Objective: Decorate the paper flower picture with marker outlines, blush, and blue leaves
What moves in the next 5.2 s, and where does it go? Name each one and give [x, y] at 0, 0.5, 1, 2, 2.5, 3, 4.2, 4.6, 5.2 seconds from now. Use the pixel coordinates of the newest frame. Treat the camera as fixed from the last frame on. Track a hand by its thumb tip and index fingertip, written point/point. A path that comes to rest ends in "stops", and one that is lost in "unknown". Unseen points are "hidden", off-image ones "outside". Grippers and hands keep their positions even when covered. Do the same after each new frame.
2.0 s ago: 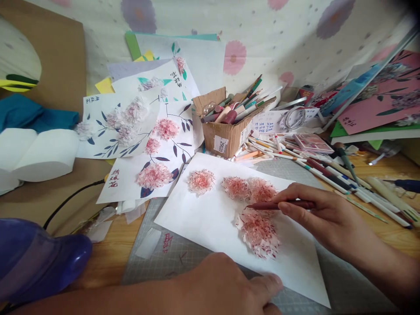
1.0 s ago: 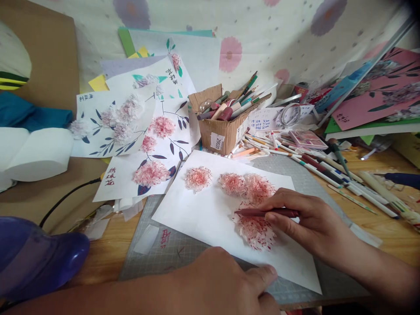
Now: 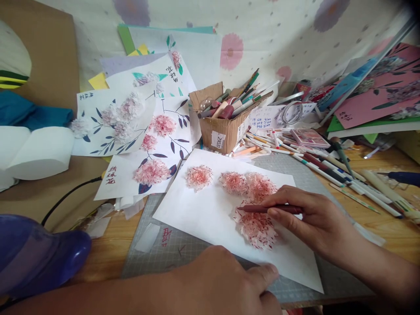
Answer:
dark red marker: [270, 209] [271, 220] [271, 221] [321, 183] [322, 194] [315, 180] [293, 243] [284, 303] hidden
left hand: outside/[256, 307] outside/[257, 308] [259, 313]/[256, 305] outside unknown
right hand: [268, 211]/[254, 208] [270, 223]/[255, 219] [271, 222]/[257, 220] [348, 178]/[345, 179] [334, 181]/[334, 191] [327, 169]/[325, 179] [313, 261]/[292, 246] [291, 313]/outside [327, 170]/[318, 155]

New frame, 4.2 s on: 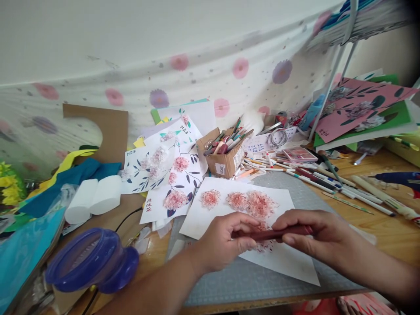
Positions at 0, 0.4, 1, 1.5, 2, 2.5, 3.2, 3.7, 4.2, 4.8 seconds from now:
dark red marker: [272, 233] [268, 271] hidden hidden hidden hidden hidden hidden hidden hidden
white sheet with four pink paper flowers: [246, 219] [246, 219] [246, 219] [243, 218] [293, 236] [278, 229] [280, 236] [278, 231] [274, 228] [274, 228]
left hand: [259, 244]/[259, 229] [261, 268]/[262, 278] [201, 214]/[200, 209] [183, 233]/[183, 230] outside [310, 313]/[297, 314] unknown
right hand: [280, 238]/[271, 235] [273, 278]/[268, 283] [305, 180]/[299, 170] [294, 220]/[289, 208] [335, 193]/[316, 181] [280, 174]/[279, 169] [253, 172]/[252, 169] [226, 224]/[214, 216] [219, 220]/[209, 216] [216, 217]/[207, 216]

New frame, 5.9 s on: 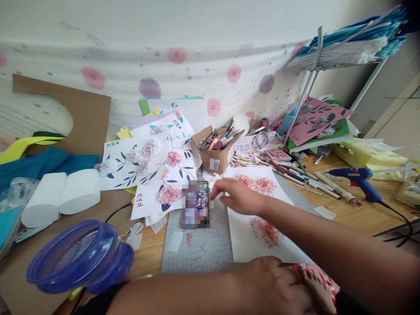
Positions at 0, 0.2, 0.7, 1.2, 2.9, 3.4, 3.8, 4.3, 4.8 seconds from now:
green-handled makeup brush: [299, 164] [299, 164] [299, 164] [299, 164] [298, 157] [284, 137] [277, 137] [259, 168] [256, 176]
small four-color blush palette: [277, 154] [277, 154] [277, 154] [277, 154] [277, 154] [277, 154] [270, 153] [254, 193] [251, 198]
left hand: outside/[312, 310] [311, 311]/[303, 307] [307, 312]/[296, 304] [293, 265]/[280, 272] unknown
right hand: [227, 199]/[215, 201] [244, 202]/[229, 202] [237, 198]/[224, 197] [289, 185]/[286, 181] [294, 166]/[294, 162] [283, 151]/[284, 148] [271, 149]/[274, 146] [265, 197]/[260, 191] [263, 207]/[259, 202]

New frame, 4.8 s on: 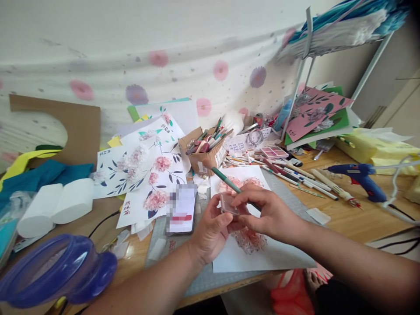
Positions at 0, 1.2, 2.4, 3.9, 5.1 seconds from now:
green-handled makeup brush: [230, 183] [231, 175] [269, 185] [247, 174] [244, 173]
small four-color blush palette: [231, 204] [233, 212] [217, 202] [208, 197] [210, 198]
left hand: [235, 213]/[231, 198] [223, 200]/[236, 202] [203, 190]/[226, 194] [196, 185]/[211, 188] [198, 186]/[212, 188]
right hand: [239, 216]/[234, 211] [243, 204]/[235, 199] [265, 186]/[262, 191] [247, 174]/[249, 179] [243, 176]/[243, 179]

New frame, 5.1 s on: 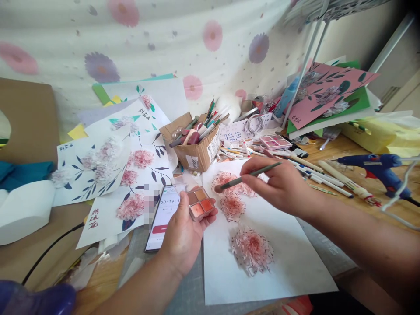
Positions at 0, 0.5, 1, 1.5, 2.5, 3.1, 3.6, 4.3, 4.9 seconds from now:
green-handled makeup brush: [248, 177] [252, 173] [246, 181] [270, 180] [290, 179] [296, 173] [296, 174] [294, 168] [276, 204]
small four-color blush palette: [201, 203] [198, 202] [198, 203] [203, 203] [208, 206] [207, 207] [206, 207] [207, 206] [211, 209]
left hand: [185, 190]/[203, 190] [182, 190]/[201, 190] [183, 190]/[199, 188] [186, 191]/[205, 189] [191, 193]/[209, 189] [194, 193]/[209, 189] [194, 195]/[209, 192] [195, 194]/[210, 191] [199, 196]/[215, 190]
right hand: [243, 177]/[244, 182] [251, 177]/[247, 178] [246, 183]/[244, 185] [272, 182]/[268, 185] [282, 182]/[279, 182] [295, 177]/[290, 180] [300, 174]/[293, 176] [297, 169]/[293, 171] [277, 208]/[270, 208]

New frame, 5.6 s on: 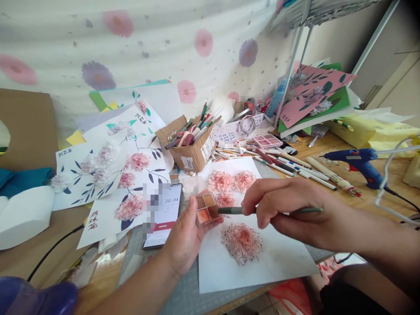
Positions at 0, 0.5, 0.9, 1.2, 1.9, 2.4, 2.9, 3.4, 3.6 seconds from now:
green-handled makeup brush: [266, 210] [277, 160] [277, 160] [268, 153] [264, 155] [262, 157] [262, 157] [268, 156] [270, 159]
left hand: [193, 194]/[212, 194] [190, 196]/[205, 193] [190, 193]/[205, 191] [189, 193]/[203, 191] [190, 193]/[202, 191] [190, 194]/[201, 191] [189, 193]/[203, 191] [189, 195]/[205, 194] [190, 195]/[205, 194]
right hand: [272, 216]/[269, 238] [277, 162]/[277, 162] [277, 160]/[278, 161] [271, 154]/[271, 155] [265, 156]/[264, 158] [264, 155]/[262, 158] [265, 156]/[264, 159] [267, 157]/[266, 159] [269, 159]/[267, 162]

